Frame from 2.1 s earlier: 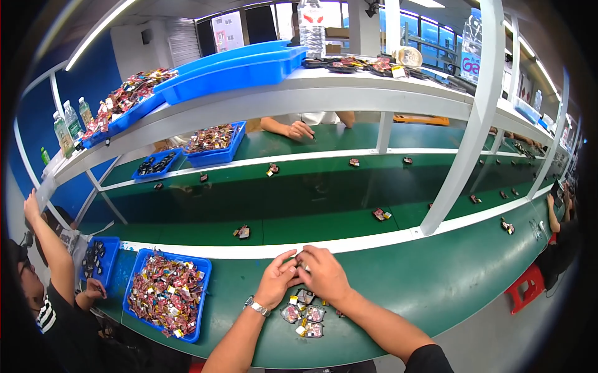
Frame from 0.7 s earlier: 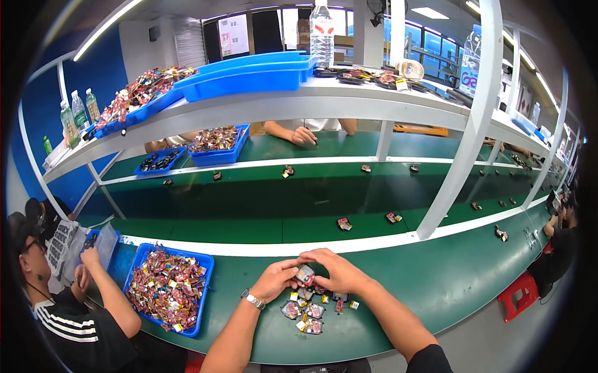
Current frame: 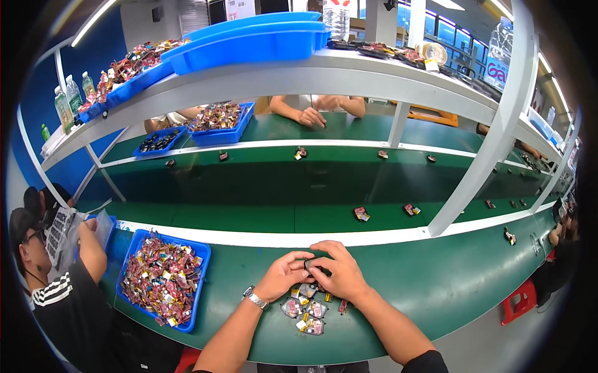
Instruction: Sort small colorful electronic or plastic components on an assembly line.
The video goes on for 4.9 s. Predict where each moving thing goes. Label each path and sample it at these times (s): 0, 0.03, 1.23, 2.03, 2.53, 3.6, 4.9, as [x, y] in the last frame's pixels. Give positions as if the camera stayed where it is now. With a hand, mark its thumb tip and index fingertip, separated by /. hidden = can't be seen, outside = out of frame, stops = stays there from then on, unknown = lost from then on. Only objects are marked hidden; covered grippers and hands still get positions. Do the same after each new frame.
black plastic shell with red circuit board: [309, 266] [310, 266] [316, 265] [320, 262] [314, 264] [311, 261] [364, 214]

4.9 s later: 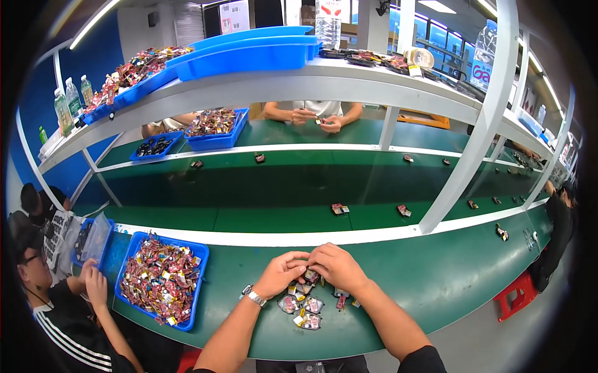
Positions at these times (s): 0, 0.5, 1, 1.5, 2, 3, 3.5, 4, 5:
black plastic shell with red circuit board: [311, 272] [312, 265] [314, 262] [319, 265] [327, 261] [320, 258] [318, 259] [316, 258] [323, 232]
left hand: [304, 267]/[310, 257] [302, 267]/[308, 256] [304, 270]/[310, 258] [303, 273]/[306, 261] [300, 269]/[304, 259] [298, 266]/[299, 257] [298, 264]/[302, 254] [298, 264]/[301, 255] [288, 256]/[287, 240]
right hand: [313, 269]/[312, 264] [319, 279]/[315, 269] [317, 276]/[314, 270] [314, 276]/[311, 273] [310, 273]/[308, 268] [308, 272]/[304, 265] [312, 267]/[310, 261] [311, 268]/[309, 263] [314, 233]/[315, 226]

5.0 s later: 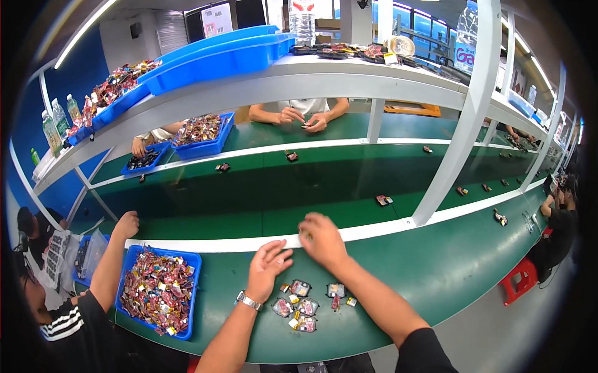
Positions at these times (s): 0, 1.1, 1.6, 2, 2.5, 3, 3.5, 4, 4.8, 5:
black plastic shell with red circuit board: [307, 234] [335, 211] stops
black plastic shell with red circuit board: [335, 291] [302, 283] [300, 272] [300, 268] stops
left hand: [280, 259]/[279, 243] [298, 271]/[306, 264] [297, 270]/[303, 259] [295, 267]/[299, 258] [295, 271]/[300, 257] [294, 268]/[299, 258] [294, 268]/[300, 259] [292, 267]/[297, 258] stops
right hand: [305, 234]/[305, 227] [305, 275]/[303, 269] [308, 280]/[305, 276] [304, 278]/[301, 273] [308, 272]/[307, 269] [304, 274]/[302, 268] stops

